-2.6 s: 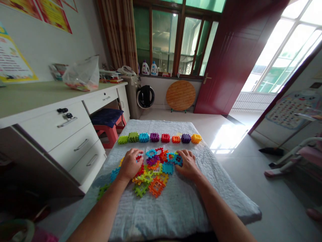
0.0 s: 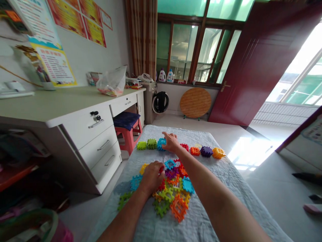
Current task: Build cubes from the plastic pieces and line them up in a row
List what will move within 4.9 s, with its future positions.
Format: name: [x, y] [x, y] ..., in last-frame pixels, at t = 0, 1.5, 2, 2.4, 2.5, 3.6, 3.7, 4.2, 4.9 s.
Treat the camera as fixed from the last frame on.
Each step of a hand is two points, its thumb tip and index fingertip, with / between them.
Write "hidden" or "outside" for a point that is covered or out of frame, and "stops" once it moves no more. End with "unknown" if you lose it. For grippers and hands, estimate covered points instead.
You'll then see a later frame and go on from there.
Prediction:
orange square frame piece: hidden hidden hidden hidden hidden [184, 172] [184, 172] [189, 167] [196, 163]
right hand: [163, 146]/[162, 133] [171, 158]/[167, 154] [167, 157]/[164, 154] [167, 156]/[165, 153] [167, 156]/[165, 153] [176, 157]/[172, 150] [182, 161]/[178, 154] [196, 174]/[190, 170] [200, 165]/[196, 160]

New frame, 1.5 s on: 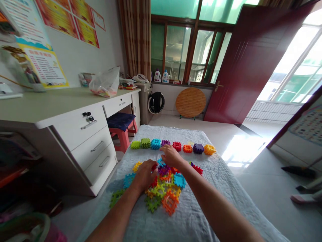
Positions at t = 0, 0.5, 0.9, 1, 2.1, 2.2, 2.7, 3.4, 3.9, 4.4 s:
orange square frame piece: hidden hidden hidden hidden [175, 168] [175, 168] [180, 164] [187, 159] [191, 163] [190, 165]
left hand: [156, 170]/[158, 167] [156, 169]/[159, 167] [156, 169]/[159, 166] [156, 169]/[159, 167] [156, 169]/[159, 167] [157, 169]/[159, 166] [155, 165]/[158, 164] [154, 165]/[158, 164] [153, 160]/[155, 159] [148, 154]/[150, 154]
right hand: [163, 155]/[159, 152] [160, 155]/[157, 152] [160, 154]/[158, 151] [160, 154]/[158, 151] [168, 154]/[165, 148] [174, 158]/[170, 152] [187, 169]/[181, 166] [190, 161]/[188, 156] [190, 163]/[189, 160] [168, 181]/[166, 178]

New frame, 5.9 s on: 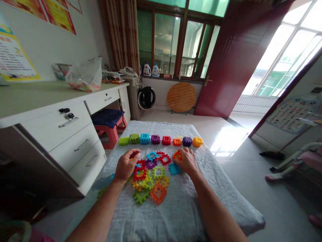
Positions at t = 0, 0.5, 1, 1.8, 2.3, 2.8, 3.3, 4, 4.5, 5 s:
orange square frame piece: [177, 156] [178, 151] [177, 138] stops
right hand: [174, 159]/[177, 153] [178, 154]/[178, 145] [179, 143]/[175, 135] [177, 143]/[174, 134] [159, 166]/[157, 153] [164, 158]/[163, 158] [164, 158]/[162, 149] [170, 161]/[165, 150] [165, 160]/[167, 149] [163, 161]/[166, 151]

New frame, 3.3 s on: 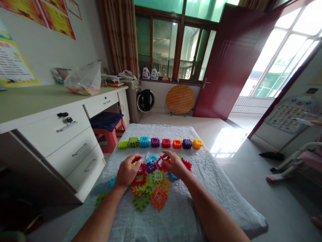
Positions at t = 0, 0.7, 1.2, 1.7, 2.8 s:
right hand: [165, 161]/[162, 153] [170, 164]/[166, 153] [165, 164]/[167, 152] [163, 165]/[166, 154] [158, 167]/[163, 159]

